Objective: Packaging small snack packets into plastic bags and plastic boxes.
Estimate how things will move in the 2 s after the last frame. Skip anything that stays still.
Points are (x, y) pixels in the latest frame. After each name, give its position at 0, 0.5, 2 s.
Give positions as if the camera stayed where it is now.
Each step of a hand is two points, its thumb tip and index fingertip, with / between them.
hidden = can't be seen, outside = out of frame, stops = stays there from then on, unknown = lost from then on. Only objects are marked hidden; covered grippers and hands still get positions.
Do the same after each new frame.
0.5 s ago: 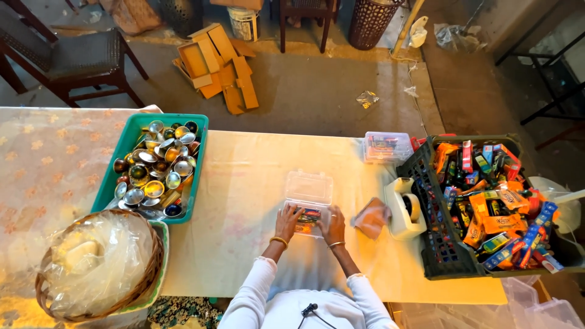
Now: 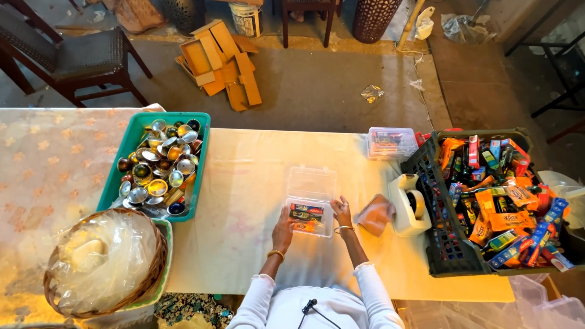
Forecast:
left hand: (293, 223)/(286, 203) (294, 222)/(284, 204) (184, 207)/(171, 205)
right hand: (331, 200)/(341, 195) (325, 211)/(334, 207) (327, 223)/(325, 218)

